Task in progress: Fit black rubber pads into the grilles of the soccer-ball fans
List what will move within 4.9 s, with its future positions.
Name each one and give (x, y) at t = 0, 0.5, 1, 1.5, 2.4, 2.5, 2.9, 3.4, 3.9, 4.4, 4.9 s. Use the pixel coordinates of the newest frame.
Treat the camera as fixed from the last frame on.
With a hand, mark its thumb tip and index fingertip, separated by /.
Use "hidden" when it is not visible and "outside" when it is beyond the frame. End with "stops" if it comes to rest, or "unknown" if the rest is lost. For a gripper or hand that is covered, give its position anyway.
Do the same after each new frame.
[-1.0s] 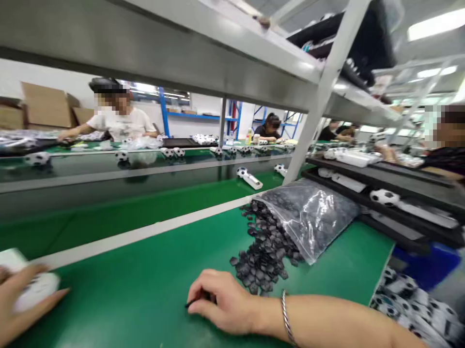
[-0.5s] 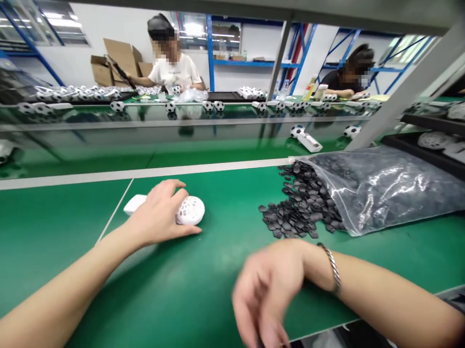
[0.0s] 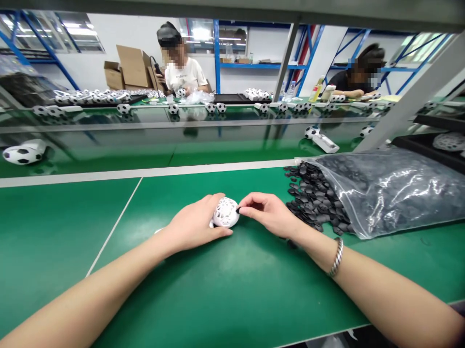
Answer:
white soccer-ball fan: (214, 216) (217, 217) (211, 212) (209, 210) (211, 204) (210, 204) (209, 205) (213, 206) (220, 202) (223, 202) (225, 203)
black rubber pad: (238, 209) (227, 223) (222, 217) (217, 221) (214, 219) (213, 218) (212, 220) (212, 222) hidden hidden hidden
black rubber pad: hidden hidden hidden hidden hidden (230, 222) (229, 223) (227, 226) (218, 227) (212, 227) (210, 226)
left hand: (229, 231)/(226, 200) (236, 226)/(233, 205) (220, 222)/(221, 200) (208, 215)/(229, 198) (234, 233)/(231, 197) (235, 232)/(231, 198) (233, 229)/(230, 199) (234, 235)/(231, 201) (233, 234)/(235, 203) (233, 234)/(238, 209) (229, 234)/(239, 210)
right hand: (241, 211)/(241, 212) (231, 225)/(233, 211) (257, 189)/(257, 186) (263, 195)/(260, 197) (236, 225)/(229, 225) (236, 222)/(230, 222) (236, 223)/(236, 216) (252, 216)/(254, 205) (274, 207)/(274, 210) (261, 204)/(258, 207) (265, 210)/(262, 212)

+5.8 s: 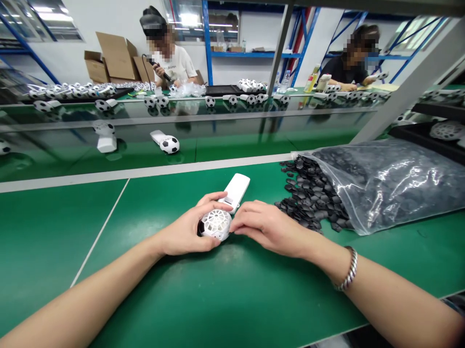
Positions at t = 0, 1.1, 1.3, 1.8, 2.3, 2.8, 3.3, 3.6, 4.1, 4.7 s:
white soccer-ball fan: (225, 207) (221, 197) (224, 199) (227, 203) (226, 201) (221, 196) (231, 208) (230, 210) (233, 211) (204, 178)
black rubber pad: (232, 230) (206, 219) (204, 221) (199, 220) (198, 218) (195, 210) (201, 224) (201, 228) (203, 230) hidden
black rubber pad: (257, 209) (257, 209) (250, 212) hidden hidden hidden hidden (218, 235) (215, 231) hidden
left hand: (215, 242)/(233, 212) (220, 223)/(219, 197) (219, 224)/(219, 199) (214, 226)/(218, 199) (215, 225)/(217, 198) (213, 215)/(210, 191) (218, 234)/(221, 205) (218, 236)/(222, 207) (219, 234)/(223, 209) (177, 154)/(188, 159)
right hand: (238, 231)/(231, 234) (259, 212)/(259, 206) (253, 215)/(251, 216) (252, 213)/(245, 215) (243, 216)/(242, 217) (245, 210)/(236, 206) (234, 227)/(226, 226) (225, 231)/(222, 232) (223, 226)/(228, 219) (221, 189)/(220, 180)

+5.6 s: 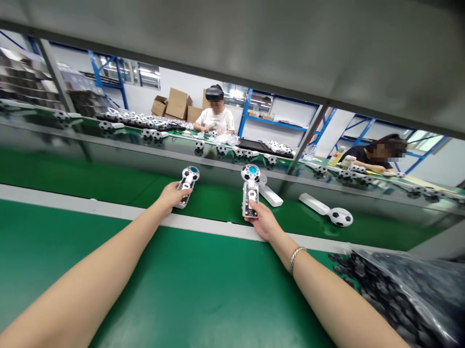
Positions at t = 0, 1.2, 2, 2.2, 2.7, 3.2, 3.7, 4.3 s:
white soccer-ball fan: (251, 191) (249, 193) (248, 199) (282, 206) stops
white soccer-ball fan: (186, 187) (185, 187) (196, 192) (204, 189) (247, 206) stops
white soccer-ball fan: (270, 193) (270, 193) (270, 193) (270, 193) (358, 201) hidden hidden outside
left hand: (192, 188)/(187, 186) (194, 190)/(193, 181) (194, 192)/(191, 185) (192, 190)/(188, 184) (194, 189)/(187, 183) (241, 228)/(249, 230) (293, 305)/(263, 260) outside
right hand: (249, 199)/(247, 201) (249, 200)/(247, 204) (257, 195)/(253, 204) (286, 193)/(286, 195) (322, 198)/(321, 199) (345, 287)/(323, 301) outside outside

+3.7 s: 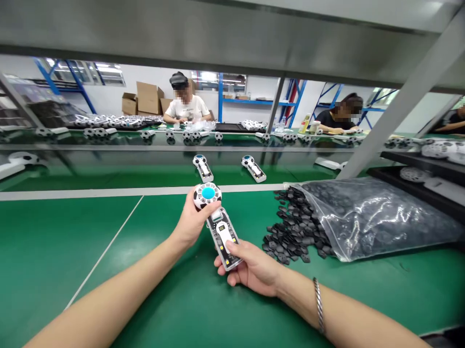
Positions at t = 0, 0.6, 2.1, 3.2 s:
white soccer-ball fan: (217, 224) (226, 215) (226, 219) (184, 170)
left hand: (218, 201)/(208, 190) (239, 242)/(239, 227) (240, 238)/(240, 228) (178, 169)/(173, 165)
right hand: (226, 242)/(221, 248) (222, 255)/(220, 240) (225, 249)/(222, 239) unknown

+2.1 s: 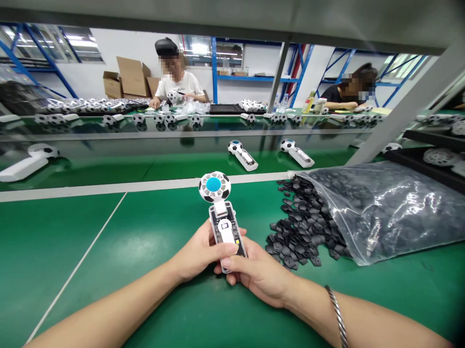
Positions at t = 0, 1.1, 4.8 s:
white soccer-ball fan: (222, 220) (173, 159) (173, 159)
white soccer-ball fan: (31, 162) (31, 162) (125, 155)
left hand: (239, 246)/(239, 229) (165, 159)/(159, 155) (151, 175)/(145, 169)

